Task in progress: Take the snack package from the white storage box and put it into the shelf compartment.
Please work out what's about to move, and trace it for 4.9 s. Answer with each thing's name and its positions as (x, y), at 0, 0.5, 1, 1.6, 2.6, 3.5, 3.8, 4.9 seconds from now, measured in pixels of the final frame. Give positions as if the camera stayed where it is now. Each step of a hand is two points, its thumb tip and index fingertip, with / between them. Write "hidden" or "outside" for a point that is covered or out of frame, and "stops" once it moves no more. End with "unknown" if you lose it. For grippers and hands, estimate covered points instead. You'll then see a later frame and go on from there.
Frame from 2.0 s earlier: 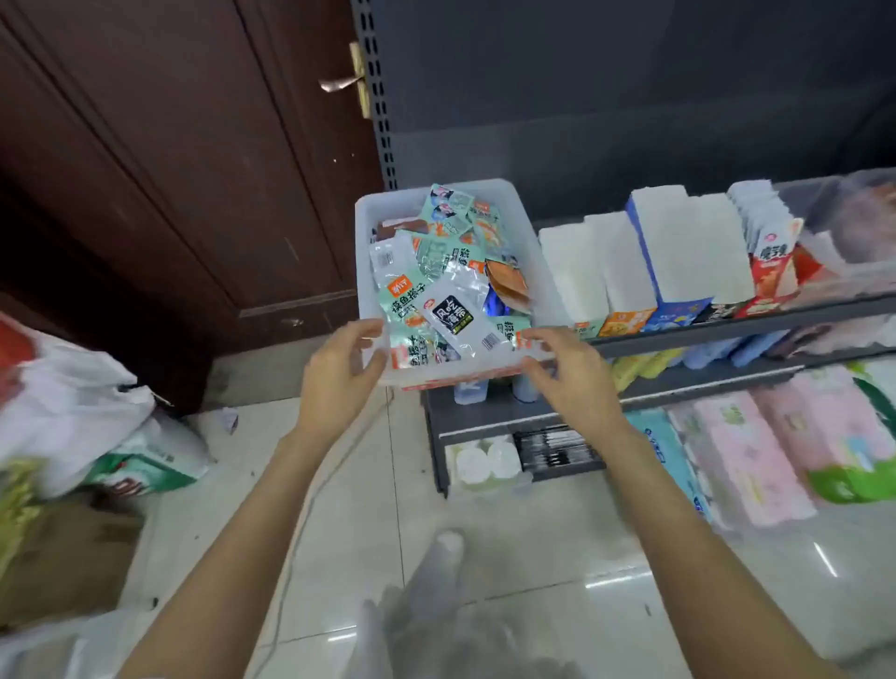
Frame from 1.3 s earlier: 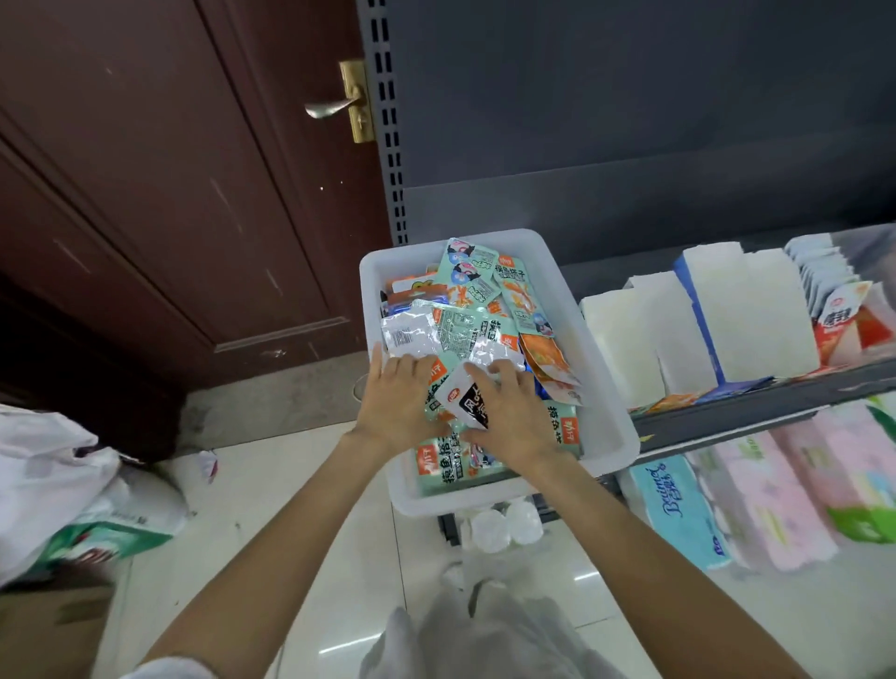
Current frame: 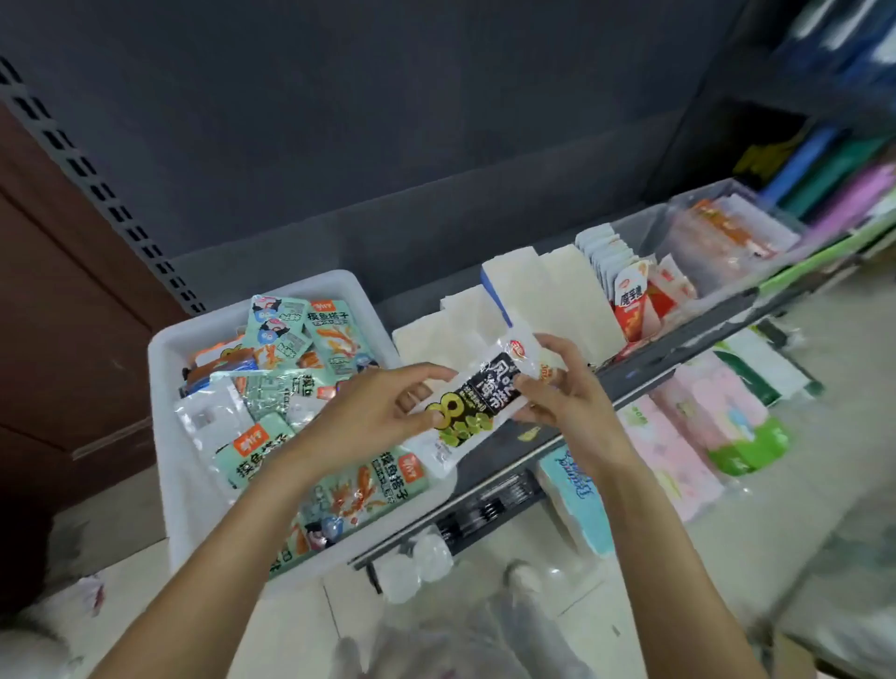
white and black kelp snack packet: (476, 402) (680, 291) (692, 302) (610, 347) (624, 354) stops
green fish snack packet: (256, 451) (256, 451) (256, 451) (256, 451) (256, 451) (306, 360) (480, 359) (459, 382)
left hand: (448, 415)/(463, 373) (524, 362)/(520, 339) (568, 382)/(565, 354) (578, 364)/(578, 351) (255, 484)/(227, 459) (282, 384)/(269, 353) (445, 365)/(454, 332) (448, 418)/(421, 407)
right hand: (513, 377)/(522, 339) (722, 311)/(718, 295) (729, 311)/(734, 292) (639, 343)/(621, 341) (384, 422)/(358, 413) (321, 354)/(335, 330) (514, 352)/(508, 333) (496, 379)/(479, 372)

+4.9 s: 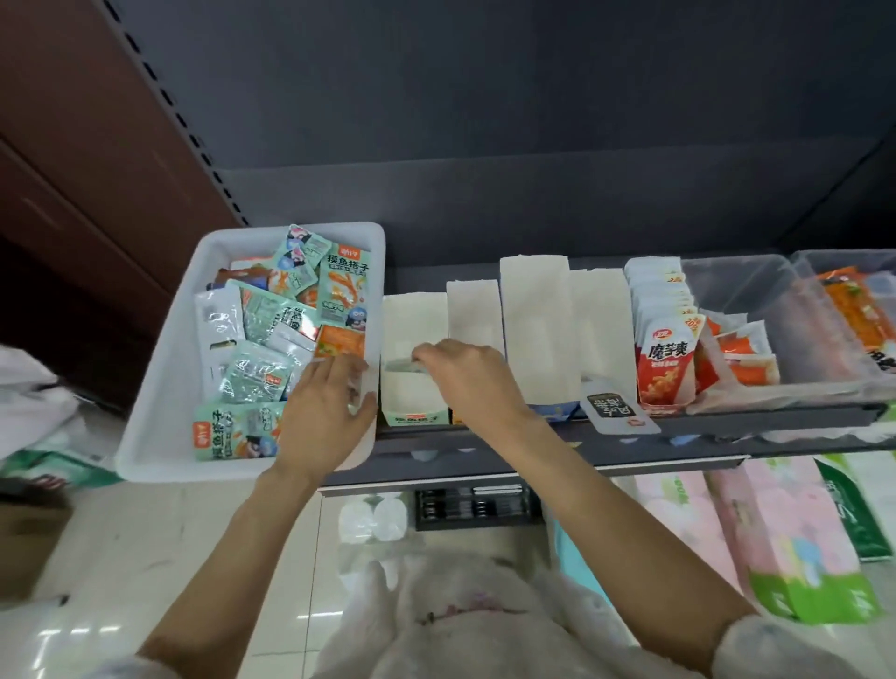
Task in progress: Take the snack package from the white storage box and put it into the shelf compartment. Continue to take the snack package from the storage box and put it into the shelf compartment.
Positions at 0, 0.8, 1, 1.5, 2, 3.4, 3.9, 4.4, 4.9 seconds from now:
green fish snack packet: (406, 365) (377, 410) stops
green fish snack packet: (255, 428) (281, 428) (266, 428) (288, 326) (396, 351) hidden (393, 405) stops
green fish snack packet: (214, 433) (214, 433) (214, 433) (214, 433) (214, 433) (250, 312) (400, 333) (391, 381) (391, 381)
green fish snack packet: (256, 375) (256, 375) (256, 375) (256, 375) (256, 375) (256, 375) (256, 375) (256, 375) (240, 387)
left hand: (373, 394)/(362, 375) (267, 426)/(269, 393) (267, 413)/(262, 406) (259, 328)/(268, 321) (381, 373)/(373, 332) (211, 321)/(200, 281) (390, 332)/(385, 331) (337, 381)/(351, 369) (253, 394)/(218, 362)
right hand: (446, 378)/(427, 364) (285, 397)/(270, 381) (285, 412)/(284, 384) (334, 326)/(334, 309) (439, 348)/(428, 339) (301, 342)/(302, 340) (430, 324)/(434, 319) (441, 400)/(421, 386) (258, 388)/(246, 355)

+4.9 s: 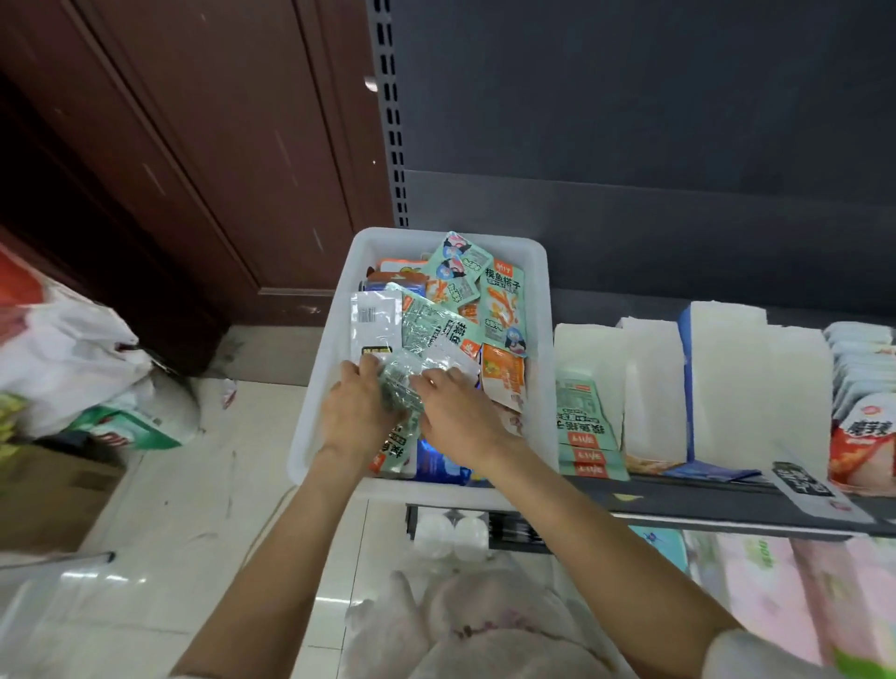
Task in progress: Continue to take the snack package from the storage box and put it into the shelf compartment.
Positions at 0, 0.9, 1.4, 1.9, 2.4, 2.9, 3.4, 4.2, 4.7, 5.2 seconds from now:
green fish snack packet: (399, 399) (695, 377) (586, 406) (585, 411) (585, 415) (585, 415) (585, 415) (585, 415) (585, 415) hidden
green fish snack packet: (501, 301) (501, 301) (501, 301) (501, 289) (534, 316) (608, 386) (584, 412) stops
orange and white snack packet: hidden hidden hidden hidden hidden hidden (510, 371) (526, 345) (621, 381) (704, 408)
left hand: (407, 407)/(375, 369) (573, 386)/(558, 340) (551, 399)/(549, 350) (495, 306)/(473, 283) (485, 324)/(499, 300) (576, 378)/(582, 374) (493, 378)/(493, 360) (485, 317)/(503, 326) (583, 378)/(587, 362) (621, 399)/(634, 366)
right hand: (426, 406)/(412, 368) (709, 389)/(704, 377) (599, 443)/(577, 405) (500, 330)/(497, 306) (562, 304)/(605, 253) (663, 398)/(658, 395) (601, 422)/(587, 390) (545, 350)/(540, 353) (680, 386)/(686, 370) (768, 439)/(760, 423)

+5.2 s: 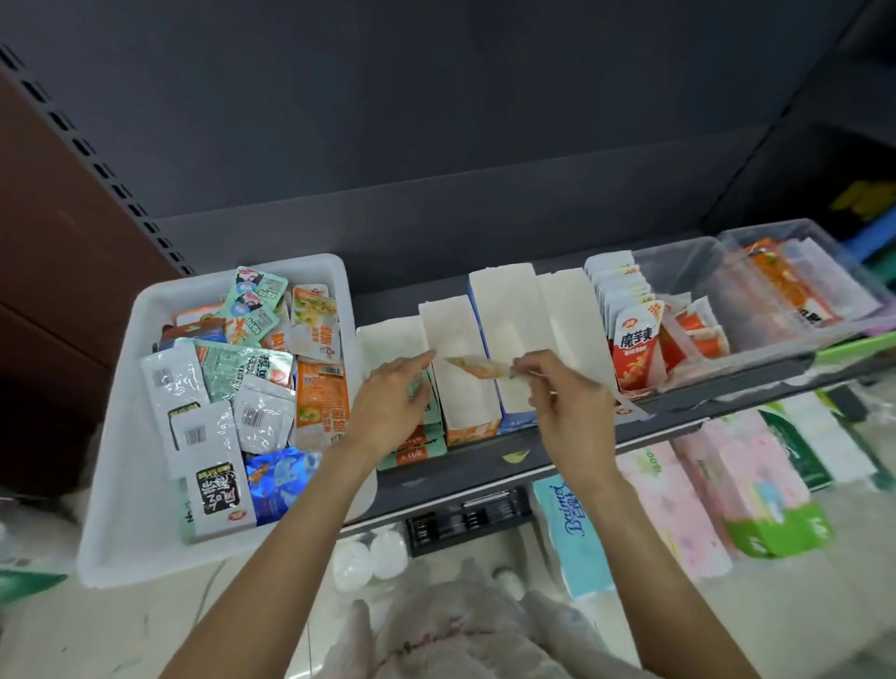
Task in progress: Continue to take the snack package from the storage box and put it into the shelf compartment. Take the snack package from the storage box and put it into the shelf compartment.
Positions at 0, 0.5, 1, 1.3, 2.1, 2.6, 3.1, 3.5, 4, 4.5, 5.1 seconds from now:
orange and white snack packet: (483, 367) (472, 425) (472, 425) (472, 425) (472, 425) hidden hidden hidden hidden hidden hidden
orange and white snack packet: (321, 399) (321, 399) hidden hidden (443, 350) (464, 425) (481, 420) stops
white and black kelp snack packet: (213, 470) (213, 470) (213, 470) (213, 470) (213, 470) (213, 470) (213, 470) (213, 470) (189, 403) (413, 357) (615, 338)
left hand: (426, 380)/(433, 346) (417, 371)/(429, 348) (231, 444)/(212, 405) (242, 441)/(220, 393) (408, 348)/(402, 335) (434, 387)/(451, 370) (251, 409)/(246, 384) (237, 450)/(199, 398) (154, 375)/(152, 371) (330, 332)/(360, 350) (569, 391)/(557, 383)
right hand: (533, 377)/(516, 367) (525, 450)/(468, 410) (276, 434)/(275, 374) (306, 392)/(295, 366) (494, 338)/(477, 336) (505, 446)/(458, 421) (352, 402)/(325, 385) (251, 419)/(273, 374) (227, 411)/(228, 364) (452, 368)/(449, 358) (652, 347)/(644, 327)

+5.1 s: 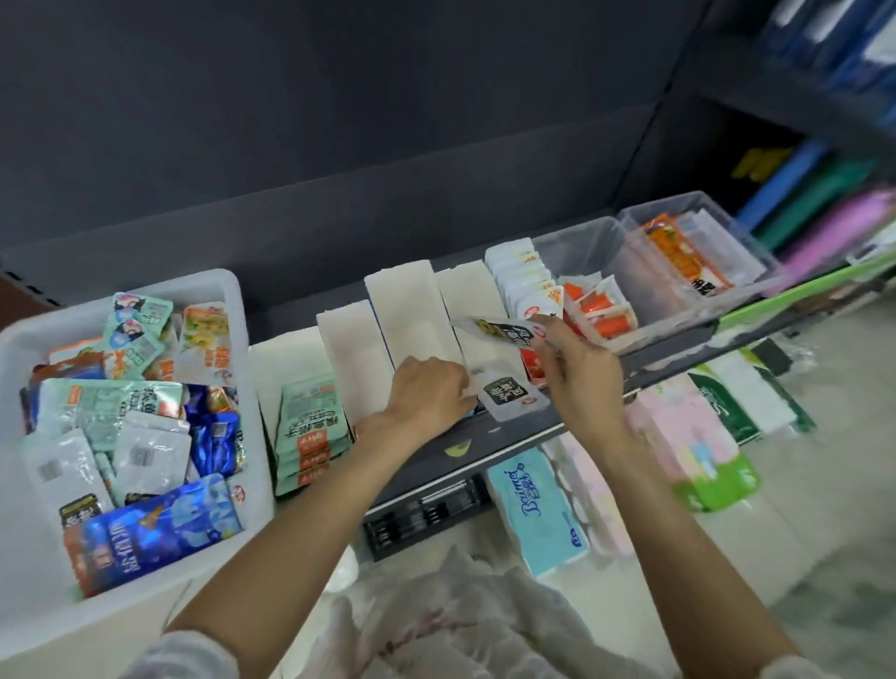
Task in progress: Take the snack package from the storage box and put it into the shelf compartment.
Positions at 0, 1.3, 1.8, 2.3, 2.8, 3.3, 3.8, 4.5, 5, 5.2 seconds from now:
white and black kelp snack packet: (507, 332) (507, 391) (507, 391) (507, 391) (507, 391) (507, 391) (507, 391) hidden hidden hidden
white and black kelp snack packet: (67, 480) (67, 480) (74, 482) (80, 484) (105, 413) (244, 371) (534, 325) (506, 383) stops
left hand: (475, 388)/(466, 380) (71, 523)/(36, 486) (119, 486)/(72, 425) (80, 475)/(68, 440) (81, 473)/(92, 479) (214, 410)/(209, 382) (441, 342)/(428, 301) (461, 350)/(459, 326) (80, 489)/(42, 457) (117, 481)/(102, 444)
right hand: (542, 337)/(534, 318) (158, 474)/(132, 466) (154, 486)/(142, 432) (164, 464)/(171, 418) (130, 387)/(143, 372) (262, 376)/(286, 338) (575, 328)/(573, 320) (533, 359)/(510, 340) (185, 432)/(161, 413) (174, 448)/(179, 401)

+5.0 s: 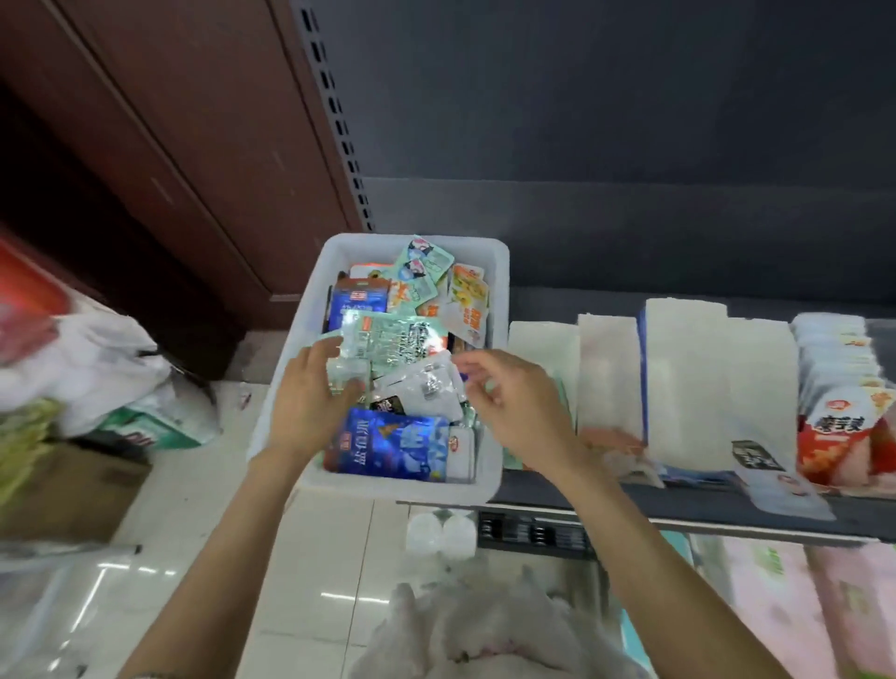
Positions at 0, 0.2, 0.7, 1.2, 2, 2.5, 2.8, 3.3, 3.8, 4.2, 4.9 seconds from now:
white and black kelp snack packet: (420, 388) (404, 384) (404, 372) (437, 340) (840, 427) (755, 455) (758, 459) (764, 466) stops
white and black kelp snack packet: hidden hidden (403, 394) (403, 394) (403, 394) (403, 394) (403, 394) (410, 391) (422, 389) (415, 338) (541, 390)
left hand: (355, 383)/(340, 346) (372, 388)/(369, 353) (364, 356)/(358, 342) (439, 346)/(440, 314) (725, 409)/(714, 363) (741, 417)/(724, 368) (651, 371)/(650, 373) (400, 403)/(398, 368) (401, 397)/(399, 367) (365, 327)/(405, 344) (529, 392)/(556, 372)
right hand: (464, 379)/(450, 354) (420, 380)/(434, 343) (434, 339)/(453, 326) (443, 394)/(457, 360) outside (800, 480)/(764, 440) (800, 412)/(775, 386) (430, 380)/(430, 351) (430, 386)/(448, 350) (428, 361)/(427, 369) (576, 375)/(587, 329)

